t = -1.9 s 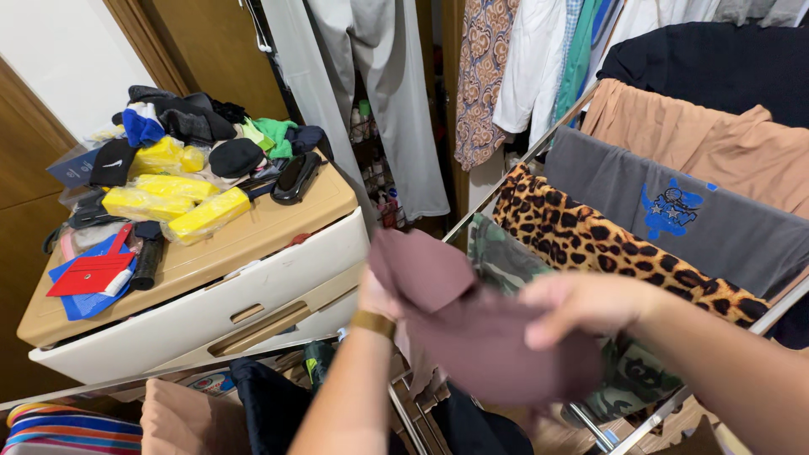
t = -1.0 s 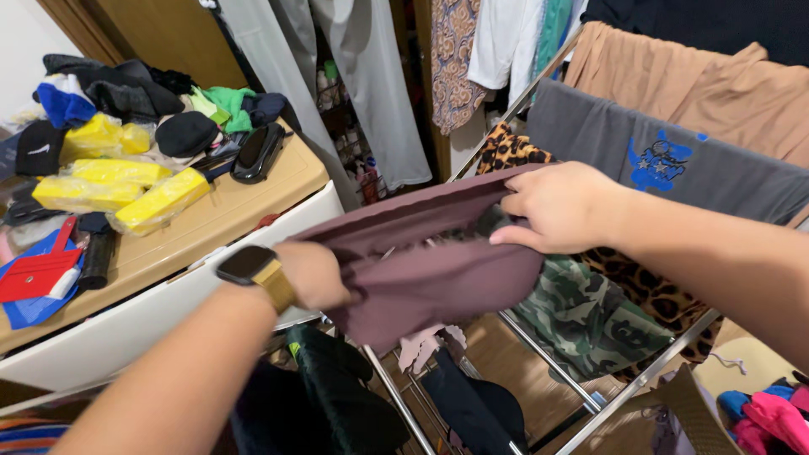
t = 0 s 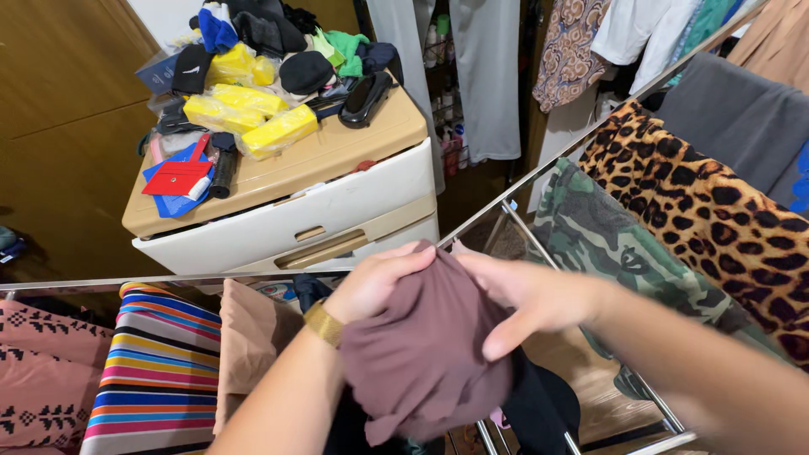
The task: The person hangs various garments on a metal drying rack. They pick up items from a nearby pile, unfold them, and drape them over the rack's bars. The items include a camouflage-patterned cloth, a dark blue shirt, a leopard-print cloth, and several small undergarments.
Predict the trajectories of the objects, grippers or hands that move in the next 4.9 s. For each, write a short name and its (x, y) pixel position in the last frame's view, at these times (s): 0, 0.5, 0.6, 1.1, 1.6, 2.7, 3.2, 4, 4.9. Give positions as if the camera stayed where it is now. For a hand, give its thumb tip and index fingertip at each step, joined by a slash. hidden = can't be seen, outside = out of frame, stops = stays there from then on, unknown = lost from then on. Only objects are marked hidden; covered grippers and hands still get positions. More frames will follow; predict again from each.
mauve padded bra: (423, 344) (482, 307) (502, 301) (510, 302) (495, 297) (529, 309) (518, 309) (522, 295) (501, 312)
left hand: (423, 249)/(444, 251) (449, 245)/(460, 249) (453, 256)/(471, 274) (452, 263)/(464, 247) (433, 230)/(441, 222) (520, 305)/(525, 306) (492, 278)/(518, 277) (476, 286)/(500, 280) (469, 263)/(491, 260)
right hand: (491, 340)/(444, 269) (504, 260)/(506, 267) (523, 248)/(522, 254) (533, 268)/(519, 256) (537, 280)/(537, 272) (538, 256)/(529, 251) (547, 251)/(522, 244) (607, 210)/(586, 213) (523, 282)/(504, 256)

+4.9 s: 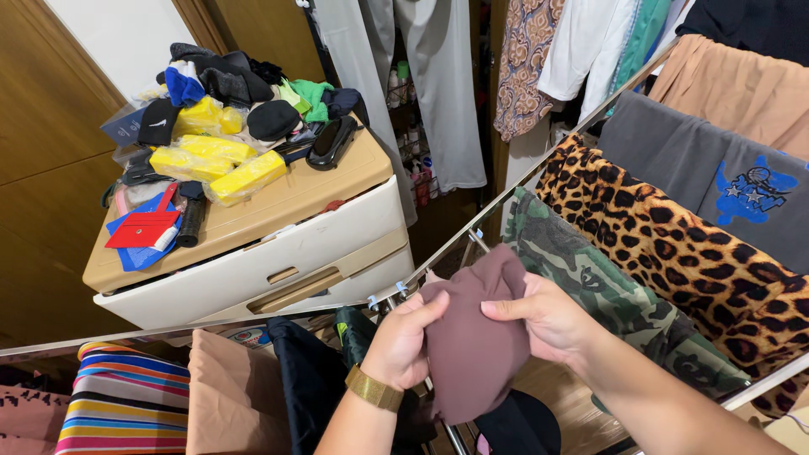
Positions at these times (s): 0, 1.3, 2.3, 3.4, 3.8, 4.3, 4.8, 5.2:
mauve padded bra: (474, 339) (459, 334) (376, 267) (436, 391) (421, 370) (428, 365) (427, 356) (402, 325)
left hand: (438, 292)/(460, 287) (407, 253)/(434, 262) (248, 222)/(250, 192) (371, 382)/(363, 369) (435, 381)/(426, 381) (415, 342)/(444, 358) (410, 309)/(414, 312) (417, 315)/(434, 328)
right hand: (491, 307)/(472, 282) (475, 293)/(446, 291) (484, 286)/(493, 277) (446, 333)/(444, 302) (438, 382)/(436, 349) (431, 354)/(428, 378) (432, 338)/(425, 361) (417, 345)/(423, 333)

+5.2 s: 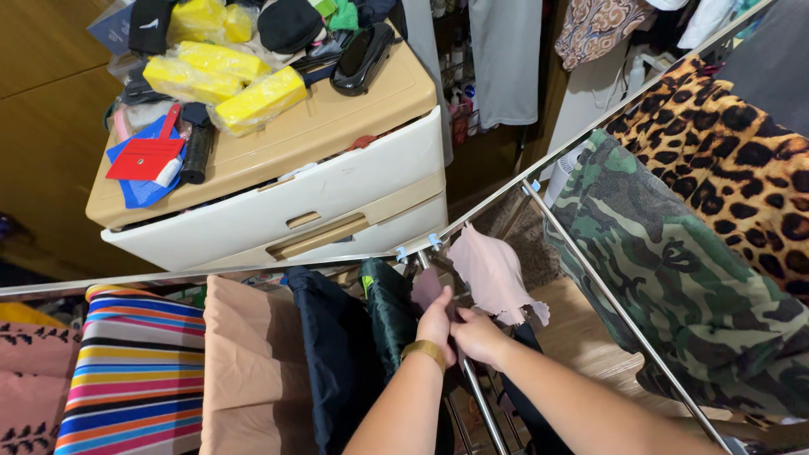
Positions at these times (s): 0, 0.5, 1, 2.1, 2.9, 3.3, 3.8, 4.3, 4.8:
mauve padded bra: (430, 293) (456, 304) (457, 311) stops
left hand: (448, 285)/(465, 299) (437, 269)/(431, 284) outside outside outside outside unknown
right hand: (445, 317)/(451, 303) (460, 385)/(464, 341) outside outside outside outside outside unknown

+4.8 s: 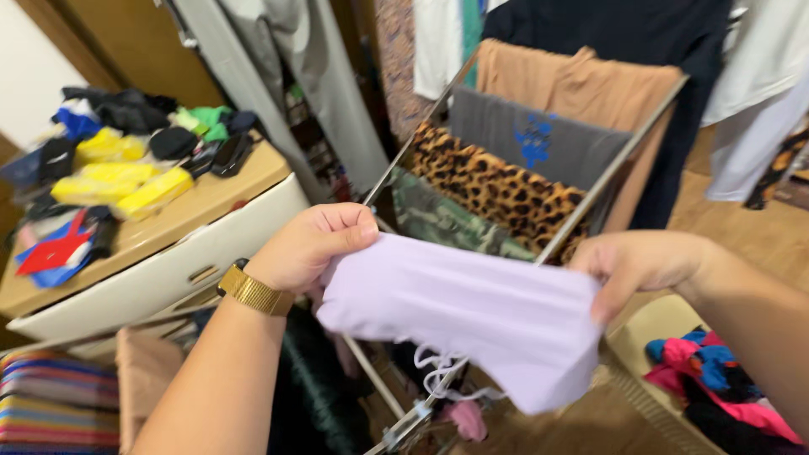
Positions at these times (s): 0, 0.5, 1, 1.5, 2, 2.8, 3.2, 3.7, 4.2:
lavender bandeau top with strings: (461, 313) (359, 345) (402, 276) (352, 333) (367, 371) (368, 370) (379, 377) (368, 371) (379, 367)
left hand: (373, 228)/(366, 244) (275, 297)/(282, 304) (328, 299)/(351, 305) (281, 358)/(289, 359) (350, 394)/(350, 387) (366, 409)/(367, 393) (373, 390)/(369, 356) (367, 341)/(371, 347) (372, 324)/(378, 331)
right hand: (598, 322)/(556, 321) (443, 325)/(428, 311) (449, 227)/(399, 217) (436, 255)/(411, 227) (388, 377)/(394, 353) (388, 353)/(392, 356) (394, 367)/(400, 368) (384, 366)/(388, 363) (402, 373)/(398, 365)

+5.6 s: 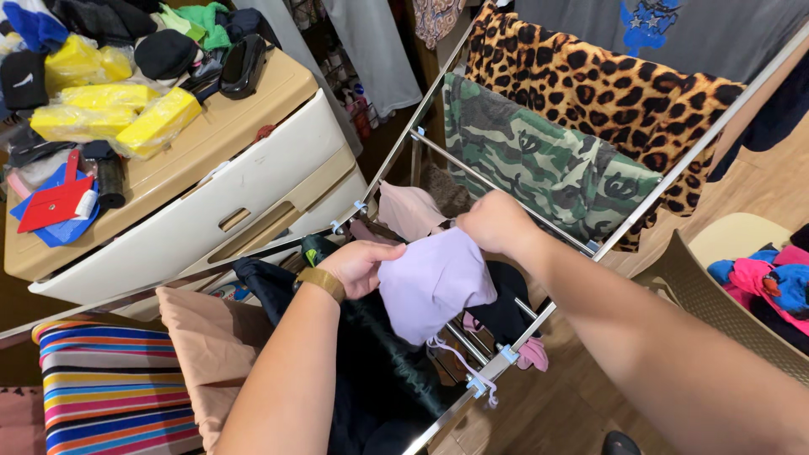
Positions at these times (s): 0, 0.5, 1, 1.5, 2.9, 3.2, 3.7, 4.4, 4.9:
lavender bandeau top with strings: (432, 281) (424, 242) (433, 282) (482, 246) (508, 226) (434, 211) (424, 176) (400, 198) (428, 314)
left hand: (403, 245)/(418, 253) (378, 182)/(408, 196) (422, 305)/(430, 268) (444, 219)/(464, 203) (398, 339)/(418, 297) (290, 239)/(305, 228) (240, 264)/(263, 202) (270, 260)/(263, 260) (411, 369)/(409, 335)
right hand: (461, 222)/(471, 234) (460, 165)/(466, 180) (456, 185)/(454, 198) (455, 155)/(439, 162) (583, 75)/(552, 86) (555, 174)/(532, 160) (593, 60)/(490, 125) (514, 130)/(491, 131) (496, 323)/(491, 313)

